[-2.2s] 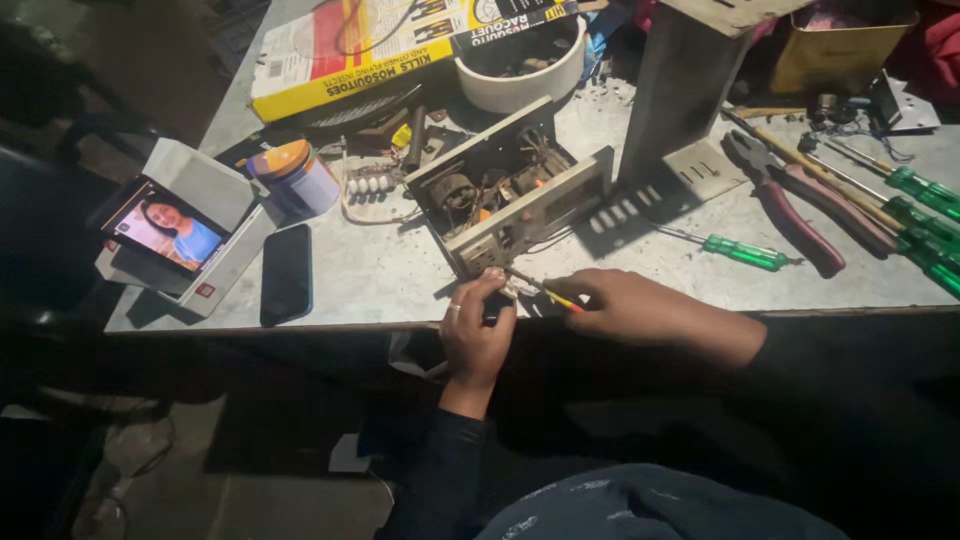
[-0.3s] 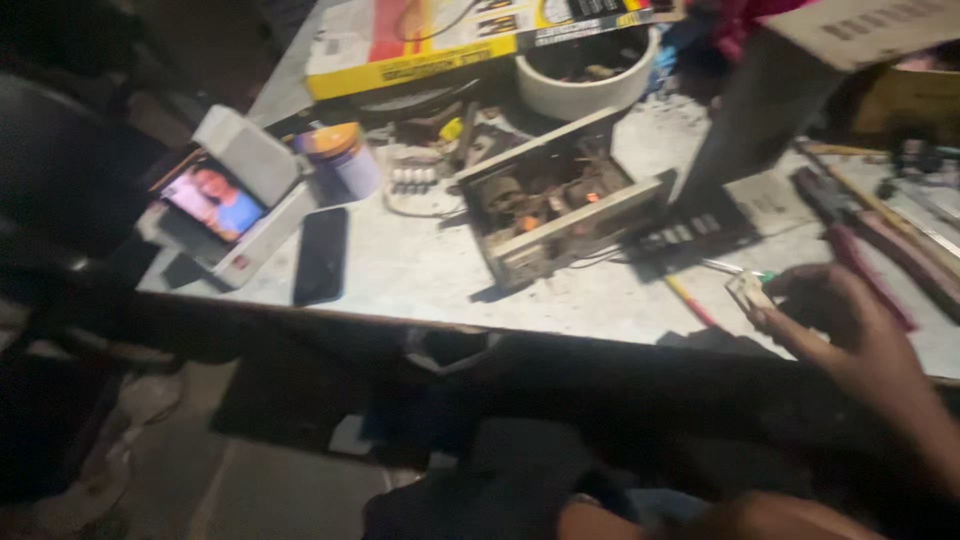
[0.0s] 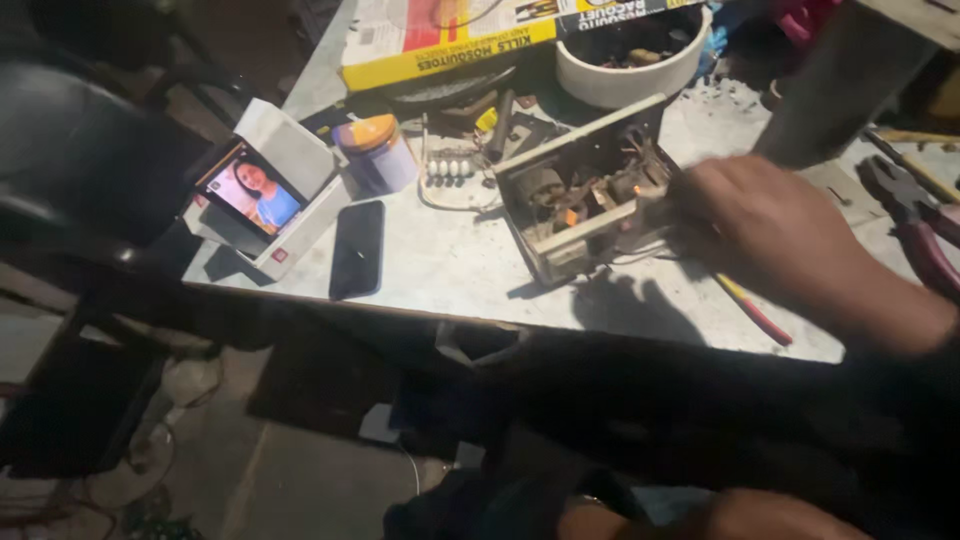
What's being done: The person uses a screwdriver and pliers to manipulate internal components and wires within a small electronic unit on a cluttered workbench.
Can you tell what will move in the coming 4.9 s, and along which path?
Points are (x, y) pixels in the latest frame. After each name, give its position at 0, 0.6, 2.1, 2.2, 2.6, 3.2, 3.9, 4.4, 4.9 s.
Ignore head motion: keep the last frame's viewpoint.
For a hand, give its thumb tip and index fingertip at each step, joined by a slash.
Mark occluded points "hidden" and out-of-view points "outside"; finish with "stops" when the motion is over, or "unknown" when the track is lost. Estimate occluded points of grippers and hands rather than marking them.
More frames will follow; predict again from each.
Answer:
green-handled screwdriver: hidden hidden (660, 314) (648, 317) (651, 320) (660, 316) (642, 290) (643, 299) (666, 299)
right hand: (695, 237)/(698, 189) (725, 276)/(724, 212) (690, 334)/(663, 313) (673, 330)/(646, 311) (675, 330)/(650, 313) (681, 314)/(647, 310) (688, 335)/(653, 287) (682, 344)/(655, 294) (686, 315)/(668, 290)

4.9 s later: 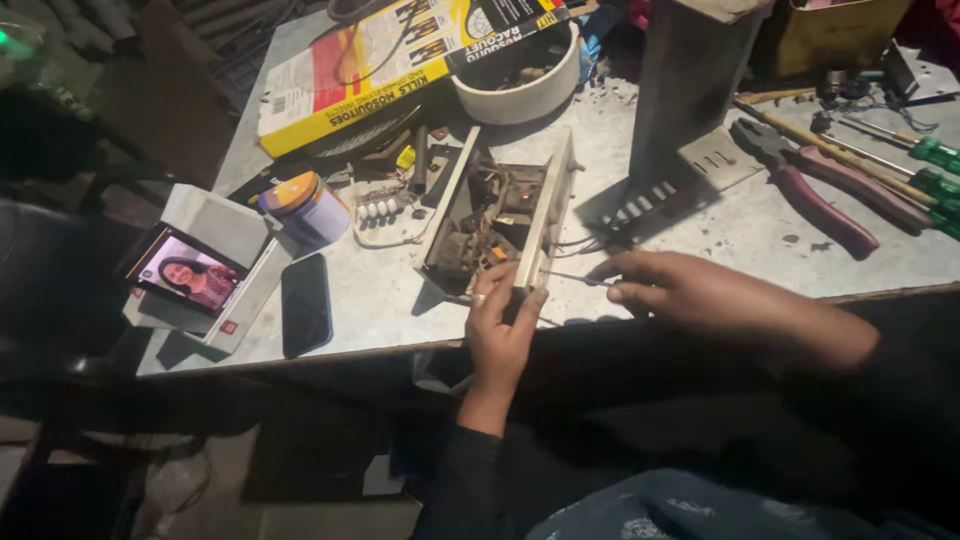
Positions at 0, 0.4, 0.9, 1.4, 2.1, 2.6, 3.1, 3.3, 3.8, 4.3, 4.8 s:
green-handled screwdriver: (595, 282) (602, 288) (600, 298) (600, 298) (569, 287) (583, 280) (586, 275) (610, 272) (620, 278) (608, 289) (615, 294)
left hand: (541, 293)/(525, 268) (539, 297)/(521, 270) (537, 303)/(520, 275) (538, 304)/(520, 276) (538, 305)/(527, 281) (541, 299)/(525, 272) (505, 287)/(520, 270) (511, 279)/(519, 264) stops
right hand: (613, 293)/(598, 273) (621, 307)/(593, 278) (617, 314)/(592, 292) (618, 312)/(590, 287) (639, 326)/(582, 285) (634, 307)/(597, 272) (637, 296)/(595, 264) (633, 288)/(617, 253) (636, 298)/(611, 269) (633, 312)/(617, 278) (629, 316)/(617, 283)

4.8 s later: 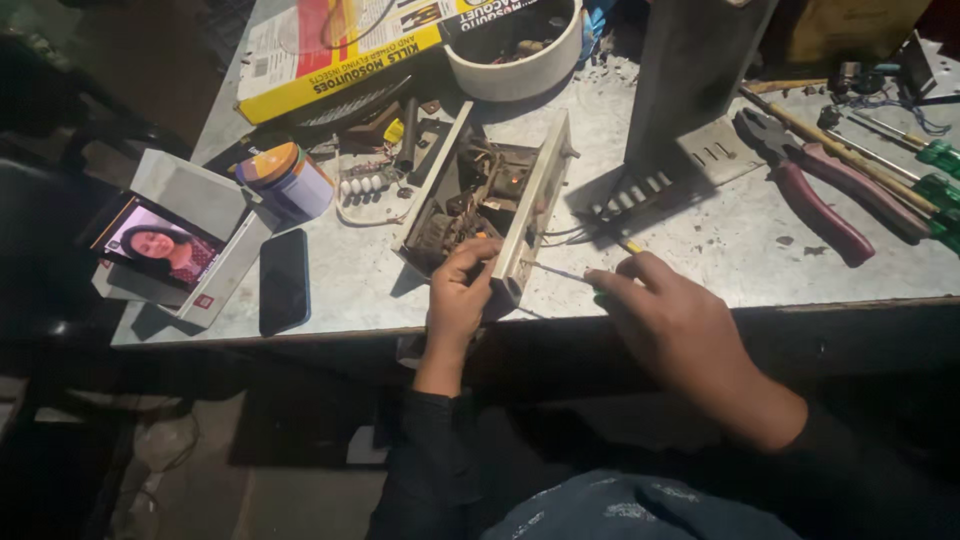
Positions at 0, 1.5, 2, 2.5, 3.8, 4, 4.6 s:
green-handled screwdriver: (595, 288) (596, 287) (590, 294) (591, 289) (606, 275) (601, 270) (600, 269)
left hand: (498, 260)/(504, 250) (496, 262)/(502, 250) (496, 260)/(503, 249) (496, 260)/(503, 249) (513, 246)/(517, 233) stops
right hand: (608, 311)/(599, 276) (612, 316)/(595, 276) (600, 318)/(588, 283) (601, 310)/(594, 272) (611, 301)/(608, 259) (618, 295)/(606, 257) (624, 291)/(608, 260)

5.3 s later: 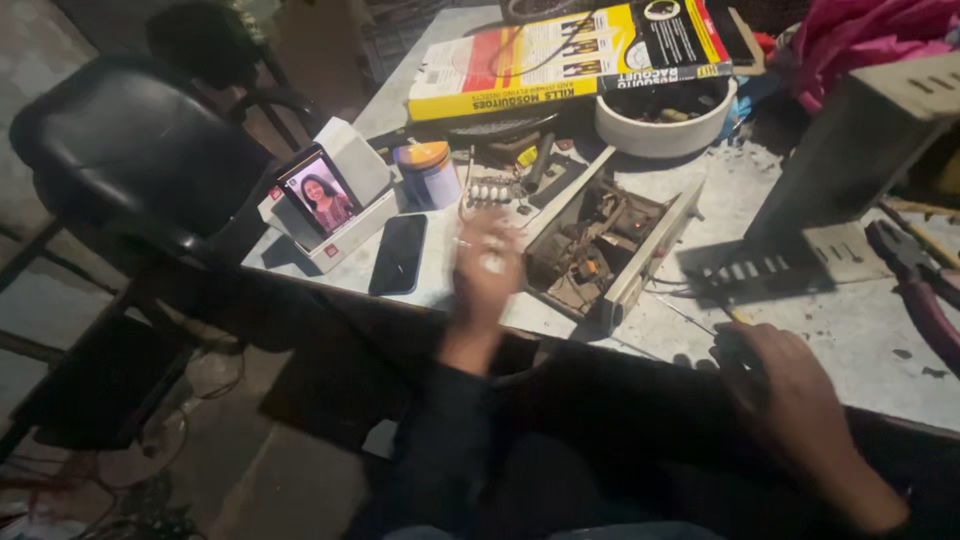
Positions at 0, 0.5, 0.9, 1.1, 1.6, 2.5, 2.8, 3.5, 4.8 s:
green-handled screwdriver: (715, 339) (736, 335) (733, 335) (732, 335) (733, 335) (730, 335) (729, 336) (729, 338) (676, 344)
left hand: (515, 233)/(498, 210) (402, 184)/(355, 154) (405, 179)/(354, 152) (403, 176)/(351, 149) (458, 190)/(421, 149) (338, 154)/(292, 111) (326, 150)/(304, 125) (332, 143)/(305, 121) (589, 292)/(597, 282)
right hand: (727, 371)/(735, 325) (733, 354)/(741, 329) (732, 355)/(741, 328) (733, 356)/(741, 329) (732, 353)/(738, 327) (731, 353)/(739, 326) (731, 356)/(738, 327) (731, 356)/(740, 330) (693, 364)/(680, 348)

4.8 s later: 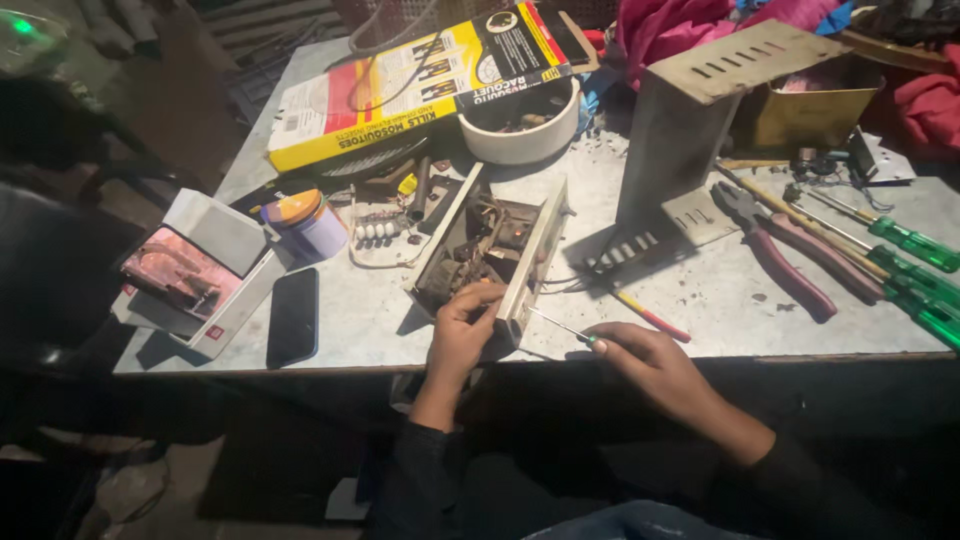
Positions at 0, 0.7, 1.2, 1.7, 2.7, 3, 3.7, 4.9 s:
green-handled screwdriver: (583, 337) (592, 312) (594, 320) (580, 314) (653, 276) (694, 272) (704, 284) (704, 284)
left hand: (498, 305)/(503, 293) (495, 299)/(497, 289) (498, 298)/(500, 287) (501, 295)/(503, 288) (506, 297)/(508, 286) (509, 299)/(510, 290) (514, 298)/(516, 290) (528, 287)/(529, 277)
right hand: (605, 350)/(592, 337) (604, 332)/(593, 299) (596, 334)/(596, 306) (602, 338)/(590, 305) (666, 306)/(667, 269) (684, 289)/(695, 266) (541, 306)/(546, 299) (552, 300)/(556, 291)

